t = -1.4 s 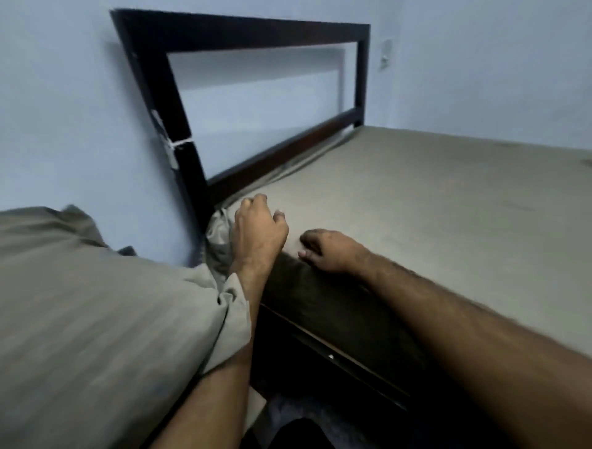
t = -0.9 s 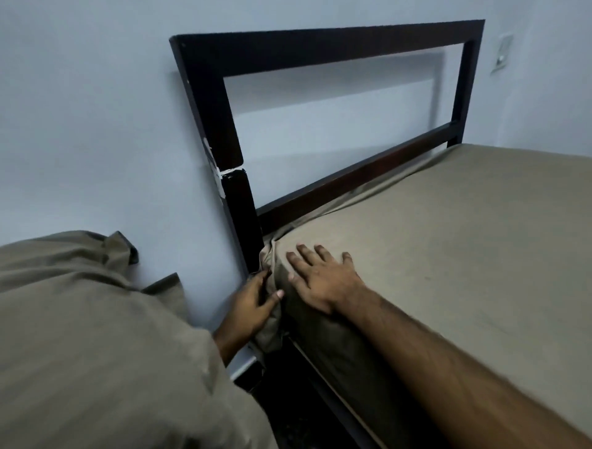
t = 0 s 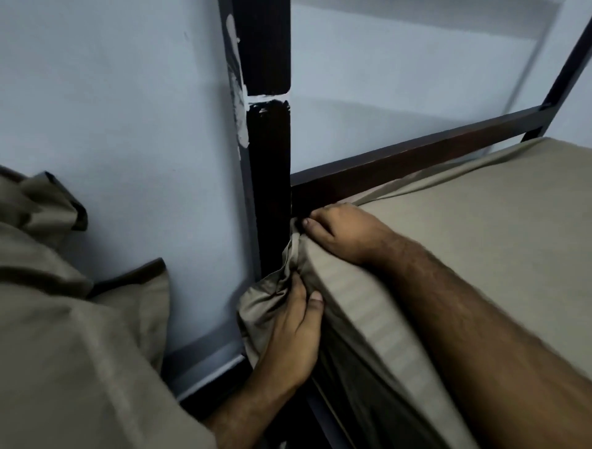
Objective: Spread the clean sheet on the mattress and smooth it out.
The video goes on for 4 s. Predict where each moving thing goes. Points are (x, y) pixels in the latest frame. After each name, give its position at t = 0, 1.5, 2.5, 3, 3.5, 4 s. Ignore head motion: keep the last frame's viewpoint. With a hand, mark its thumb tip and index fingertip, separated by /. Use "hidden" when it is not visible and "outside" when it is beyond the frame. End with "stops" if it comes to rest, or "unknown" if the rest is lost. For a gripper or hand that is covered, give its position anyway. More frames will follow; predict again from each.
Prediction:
olive striped bed sheet: (490, 250) (520, 273) (484, 269) (507, 269) (486, 255) (467, 250)
left hand: (315, 290)/(299, 263) (303, 256)/(316, 258) (288, 312)/(304, 288) (300, 273)/(320, 279) (317, 240)/(335, 247) (296, 297)/(312, 301)
right hand: (304, 221)/(316, 236) (307, 248)/(289, 252) (299, 229)/(309, 248) (308, 232)/(327, 261) (306, 236)/(315, 257) (297, 244)/(296, 253)

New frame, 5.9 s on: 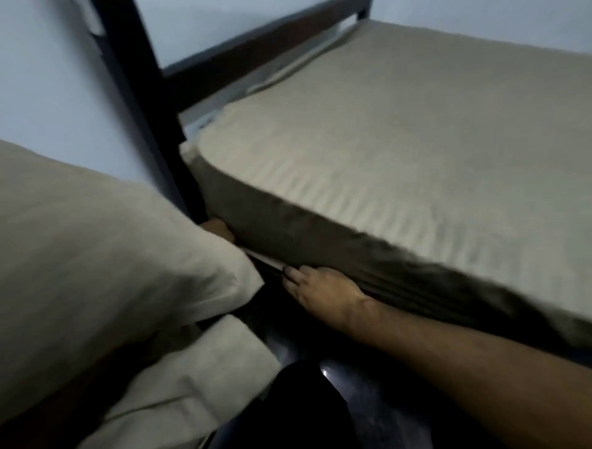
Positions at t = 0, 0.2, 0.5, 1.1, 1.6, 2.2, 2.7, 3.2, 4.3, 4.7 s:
olive striped bed sheet: (407, 157) (400, 181) (356, 188) (401, 185) (534, 223) outside outside outside outside outside
right hand: (300, 291)/(289, 287) (319, 319)/(303, 298) (321, 310)/(306, 281) (352, 347)/(337, 301) (535, 434)/(535, 430) outside outside outside outside outside

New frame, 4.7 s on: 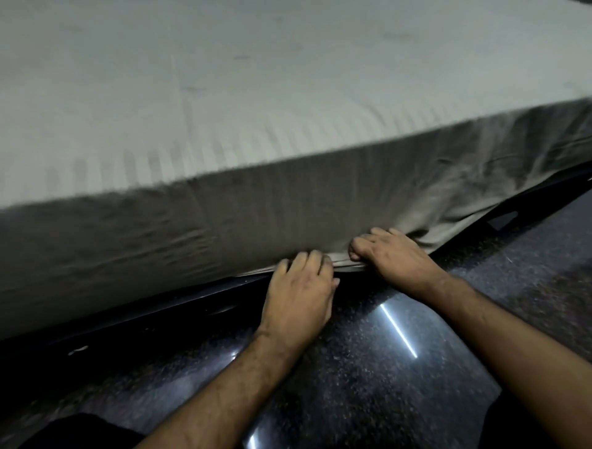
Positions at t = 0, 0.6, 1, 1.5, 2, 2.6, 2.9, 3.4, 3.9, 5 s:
olive striped bed sheet: (278, 130) (256, 134) (279, 133) (263, 144) (263, 134) (299, 123) (309, 107) (313, 116) (382, 101) (408, 110)
left hand: (334, 282)/(322, 263) (334, 273)/(333, 243) (314, 272)/(294, 271) (290, 265)/(294, 240) (299, 250)/(292, 258) (316, 266)/(316, 240) (318, 263)/(321, 243) (411, 259)/(412, 243) (439, 230)/(437, 201) (459, 245)/(438, 221)
right hand: (359, 258)/(356, 259) (366, 240)/(371, 243) (335, 250)/(335, 246) (317, 254)/(317, 252) (319, 243)/(327, 254) (318, 229)/(318, 215) (362, 251)/(348, 240) (470, 228)/(469, 209) (443, 215)/(442, 216) (477, 216)/(476, 218)

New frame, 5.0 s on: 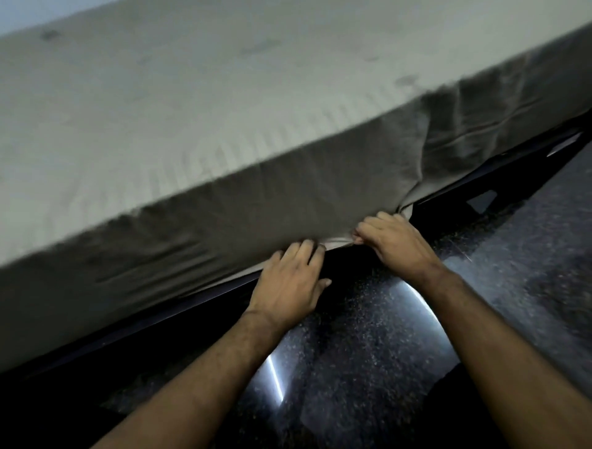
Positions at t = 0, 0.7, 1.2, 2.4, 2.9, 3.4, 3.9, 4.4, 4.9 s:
olive striped bed sheet: (250, 139) (268, 131) (259, 135) (319, 116) (348, 83) (354, 85) (356, 84) (357, 86) (350, 93)
left hand: (329, 278)/(316, 249) (324, 255)/(322, 232) (304, 246)/(307, 231) (412, 222)/(397, 218) (401, 233)/(401, 200) (417, 245)/(405, 194) (413, 229)/(409, 189) (411, 228)/(404, 188) (418, 206)/(415, 182)
right hand: (357, 239)/(362, 240) (331, 237)/(334, 234) (328, 245)/(329, 232) (428, 197)/(431, 186) (419, 187)/(427, 190) (437, 208)/(448, 212) (422, 204)/(424, 192) (424, 185)/(429, 192) (433, 193)/(430, 191)

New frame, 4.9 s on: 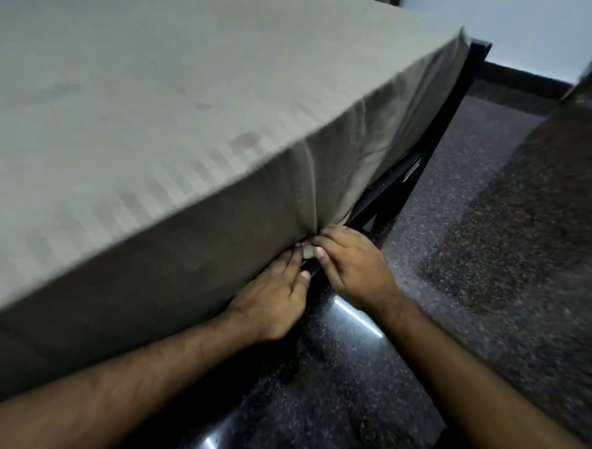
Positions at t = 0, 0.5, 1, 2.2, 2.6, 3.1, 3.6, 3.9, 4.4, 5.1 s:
olive striped bed sheet: (194, 148) (209, 150) (217, 135) (229, 80) (272, 42) (319, 36) (337, 36) (339, 29) (346, 34) (349, 31)
left hand: (305, 267)/(298, 236) (306, 253)/(299, 230) (322, 258)/(300, 241) (422, 125)/(425, 114) (415, 98)/(439, 83) (442, 82)/(434, 82) (451, 79)/(447, 79) (455, 72)/(447, 77) (471, 84)/(450, 95) (465, 74)/(458, 78)
right hand: (318, 247)/(315, 241) (302, 245)/(303, 246) (330, 219)/(332, 226) (411, 163)/(409, 167) (393, 152)/(398, 151) (414, 149)/(413, 150) (412, 144)/(414, 142) (412, 146)/(414, 147) (419, 148)/(431, 148) (423, 125)/(422, 120)

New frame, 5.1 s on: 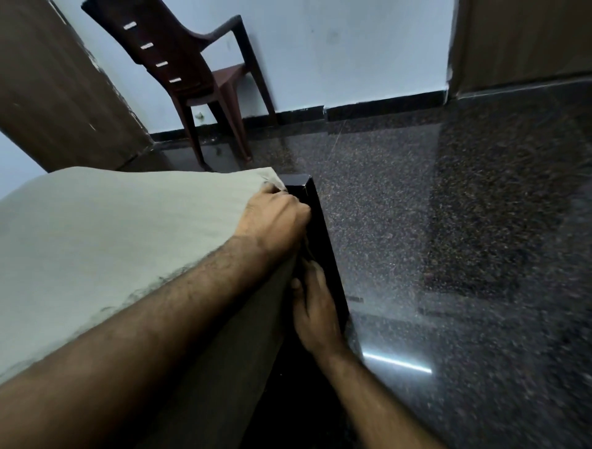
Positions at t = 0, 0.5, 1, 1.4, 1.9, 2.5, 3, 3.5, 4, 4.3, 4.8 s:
olive striped bed sheet: (139, 250) (138, 254) (108, 254) (89, 256) (117, 247) (114, 260) (132, 249) (134, 248) (127, 246) (120, 237) (98, 251)
left hand: (300, 219)/(298, 219) (286, 216)/(277, 203) (259, 173)/(263, 183) (247, 187)/(248, 209) (260, 179)/(248, 206) (253, 175)/(244, 185) (267, 169)/(252, 200) (262, 169)/(252, 193) (262, 174)/(259, 194) (252, 168)/(247, 190) (236, 177)/(245, 167)
right hand: (292, 279)/(295, 260) (292, 263)/(291, 258) (290, 274)/(297, 247) (292, 255)/(288, 237) (293, 253)/(291, 240) (300, 256)/(298, 259) (304, 288)/(304, 274) (304, 282)/(304, 262) (300, 265)/(305, 256) (291, 271)/(295, 264) (277, 208)/(280, 215)

